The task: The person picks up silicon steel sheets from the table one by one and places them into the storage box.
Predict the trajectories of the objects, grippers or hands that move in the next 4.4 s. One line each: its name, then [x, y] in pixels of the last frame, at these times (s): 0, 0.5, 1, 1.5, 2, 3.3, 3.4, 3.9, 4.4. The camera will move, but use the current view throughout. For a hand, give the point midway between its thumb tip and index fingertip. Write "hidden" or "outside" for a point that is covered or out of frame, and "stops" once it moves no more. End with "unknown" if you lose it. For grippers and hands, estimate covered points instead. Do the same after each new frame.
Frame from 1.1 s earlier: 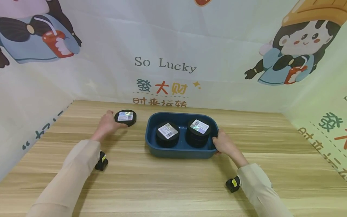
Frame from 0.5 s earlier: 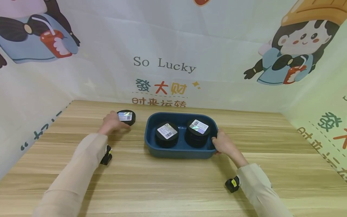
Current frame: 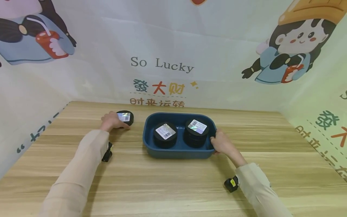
black round disc stack with white label: [124, 118] [124, 118] [123, 117] [120, 114] [122, 107] [139, 104] [142, 106] [154, 112] [160, 118]
left hand: [122, 121] [122, 120] [121, 120] [119, 117] [121, 109] [138, 106] [141, 106] [152, 111] [158, 117]

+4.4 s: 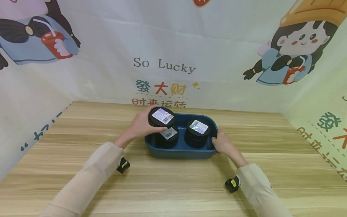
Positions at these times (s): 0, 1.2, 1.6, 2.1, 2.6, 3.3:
black round disc stack with white label: [162, 118] [166, 125] [166, 127] stops
left hand: [160, 117] [163, 123] [163, 124] stops

